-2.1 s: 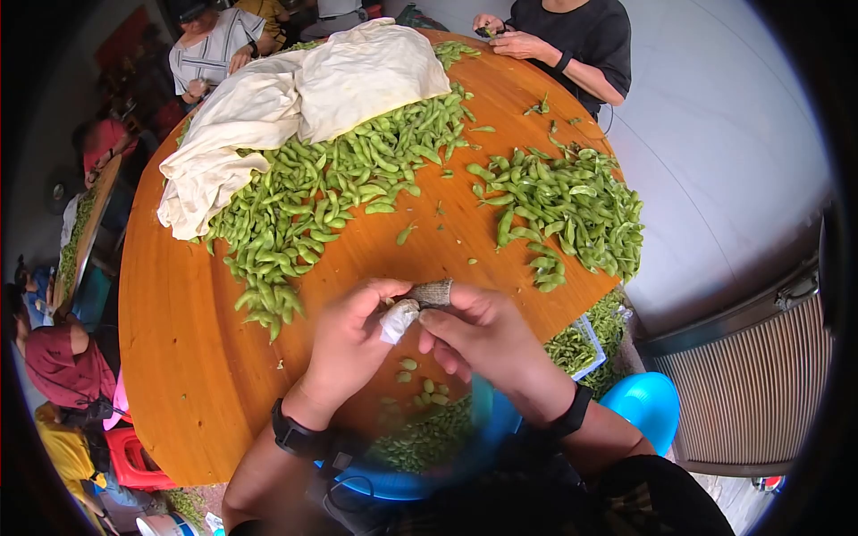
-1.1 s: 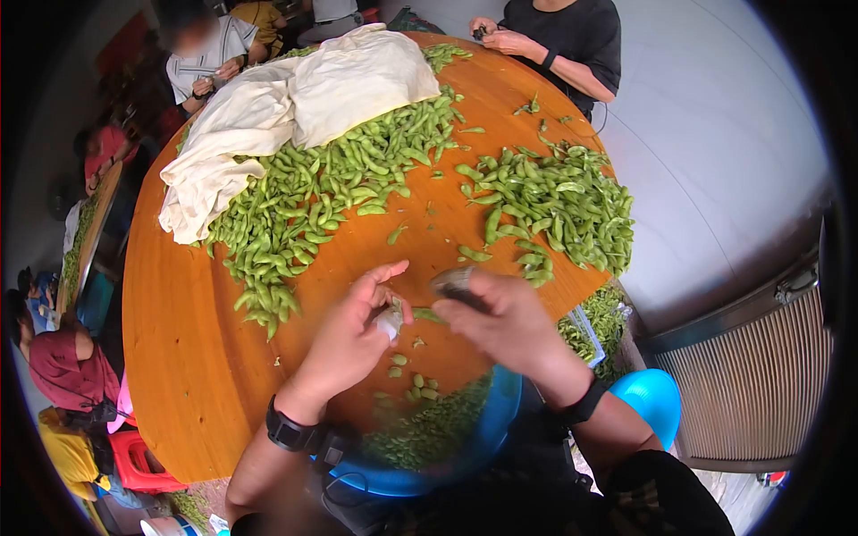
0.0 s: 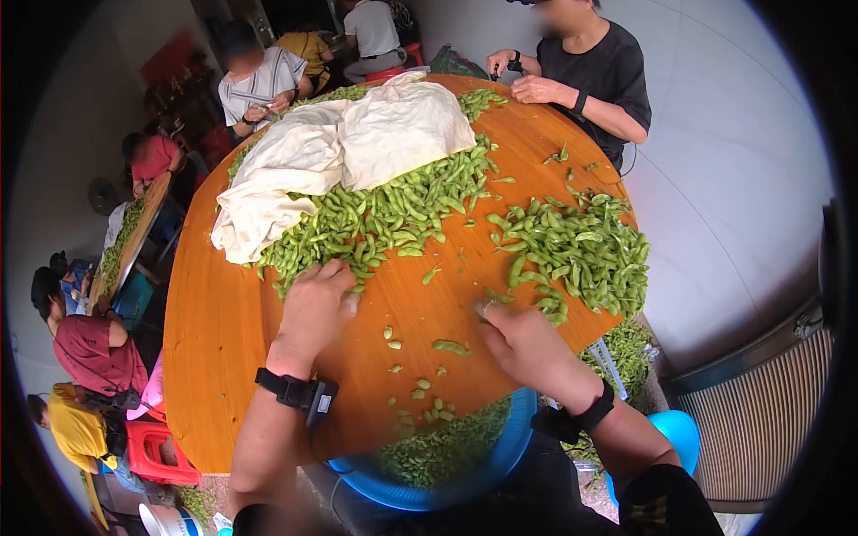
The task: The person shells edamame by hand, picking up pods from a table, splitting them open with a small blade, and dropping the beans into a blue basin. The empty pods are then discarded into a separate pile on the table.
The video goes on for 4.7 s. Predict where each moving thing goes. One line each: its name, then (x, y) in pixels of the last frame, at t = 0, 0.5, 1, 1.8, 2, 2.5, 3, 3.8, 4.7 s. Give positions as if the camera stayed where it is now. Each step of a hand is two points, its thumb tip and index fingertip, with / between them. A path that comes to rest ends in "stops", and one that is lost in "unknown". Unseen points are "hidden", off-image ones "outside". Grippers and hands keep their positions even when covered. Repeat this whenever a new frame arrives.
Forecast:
small knife with teal handle: (489, 333) (469, 359) (467, 368) (465, 365) (461, 372) (461, 362) (447, 369) (476, 342) (467, 375)
green edamame pod: hidden (385, 297) (412, 319) (399, 319) (398, 317) (391, 312) (394, 310) (442, 327) hidden
green edamame pod: hidden hidden hidden hidden hidden hidden hidden (350, 320) (405, 329)
left hand: (345, 297)/(350, 284) (375, 317)/(381, 283) (408, 341)/(411, 301) (385, 322)/(405, 302) (387, 323)/(400, 312) (364, 310)/(365, 294) (389, 321)/(389, 305) (402, 364)/(415, 352) (396, 341)/(407, 317)
right hand: (490, 331)/(485, 316) (424, 324)/(426, 332) (427, 332)/(427, 347) (423, 322)/(415, 326) (420, 327)/(407, 332) (432, 312)/(417, 305) (412, 335)/(403, 324) (469, 349)/(466, 343) (428, 334)/(416, 338)

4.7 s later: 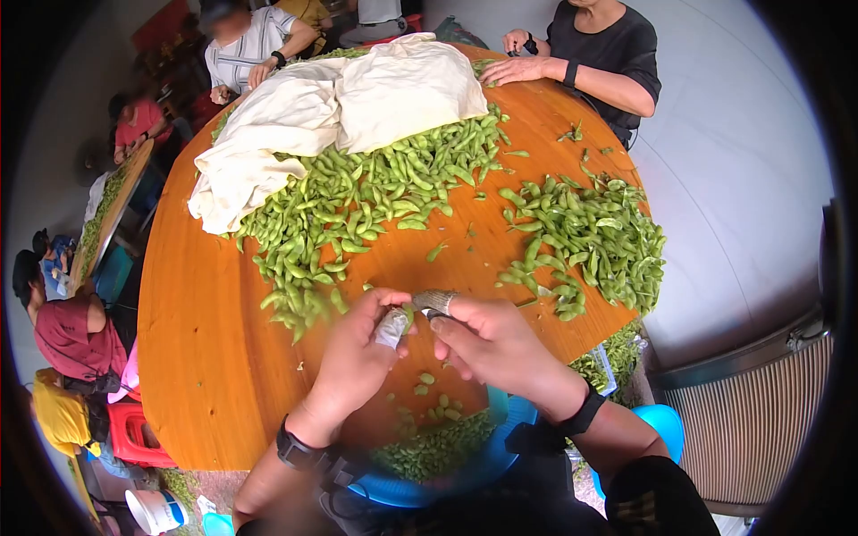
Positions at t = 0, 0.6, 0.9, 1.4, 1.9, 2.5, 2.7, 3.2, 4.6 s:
small knife with teal handle: (483, 374) (476, 375) (472, 373) (481, 378) (489, 390) (481, 390) (495, 369) (525, 321) (495, 388)
green edamame pod: (408, 316) (411, 318) (408, 317) (418, 324) (415, 327) (420, 332) (415, 343) (463, 335) hidden
green edamame pod: hidden hidden hidden hidden hidden hidden hidden (371, 318) (430, 326)
left hand: (397, 330)/(411, 302) (400, 336)/(417, 300) (398, 332)/(409, 299) (401, 346)/(416, 309) (416, 343)/(424, 302) (414, 345)/(424, 315) (407, 346)/(416, 332) (360, 337)/(358, 321) (418, 337)/(435, 303)
right hand: (439, 325)/(424, 329) (430, 331)/(419, 338) (426, 323)/(414, 325) (435, 329)/(418, 332) (440, 346)/(428, 354) (436, 344)/(422, 344) (433, 357)/(424, 348) (507, 321)/(496, 308) (450, 338)/(438, 350)

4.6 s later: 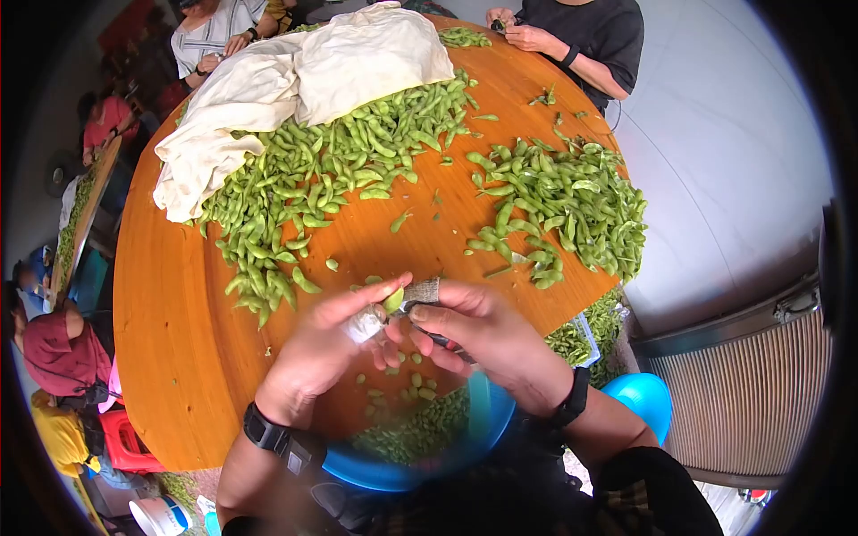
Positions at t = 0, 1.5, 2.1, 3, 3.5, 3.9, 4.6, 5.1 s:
small knife with teal handle: (469, 364) (458, 375) (450, 362) (469, 353) (480, 354) (493, 373) (458, 361) (458, 379)
green edamame pod: (394, 300) (373, 284) (367, 292) (382, 297) (391, 305) (391, 332) (369, 315) (383, 308)
left hand: (383, 313)/(399, 275) (346, 288)/(365, 279) (373, 318)/(372, 256) (370, 308)/(390, 266) (394, 325)/(401, 277) (386, 336)/(402, 282) (369, 336)/(369, 304) (375, 323)/(399, 284)
right hand: (416, 311)/(404, 325) (403, 328)/(394, 337) (401, 306)/(393, 320) (406, 301)/(389, 300) (414, 308)/(401, 305) (434, 326)/(411, 333) (393, 312)/(381, 322) (400, 321)/(389, 315)

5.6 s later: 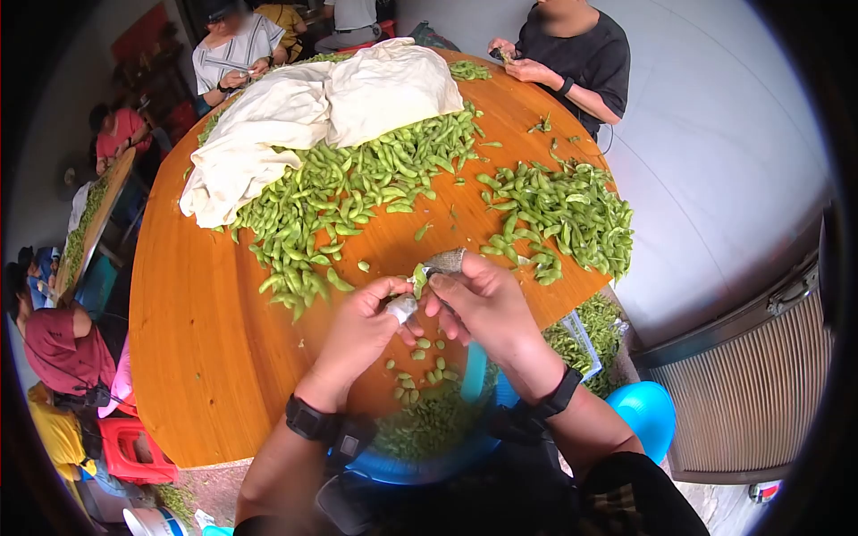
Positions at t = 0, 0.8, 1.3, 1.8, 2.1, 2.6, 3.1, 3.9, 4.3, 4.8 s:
small knife with teal handle: (472, 339) (506, 280) (469, 291) (495, 290) (528, 273) (516, 277) (502, 282) (488, 342) (479, 333) (486, 329)
green edamame pod: (418, 280) (454, 303) (442, 290) (450, 305) (450, 305) (455, 298) hidden hidden hidden hidden
green edamame pod: (338, 280) (338, 280) (338, 280) (338, 280) (338, 280) (338, 280) (386, 284) (429, 286) (420, 282) (426, 273)
left hand: (405, 302)/(418, 287) (398, 302)/(400, 281) (438, 316)/(440, 298) (437, 337)/(429, 333) (366, 307)/(369, 299) (385, 334)/(396, 317) (364, 304)/(371, 296) (429, 304)/(433, 280) (410, 289)/(419, 269) (408, 291)/(414, 269)
right hand: (436, 279)/(427, 281) (495, 280)/(496, 269) (463, 290)/(476, 283) (487, 289)/(500, 286) (521, 272)/(528, 266) (469, 302)/(478, 296) (499, 294)/(479, 276) (448, 296)/(432, 295) (439, 282)/(433, 289) (445, 283)/(435, 275)

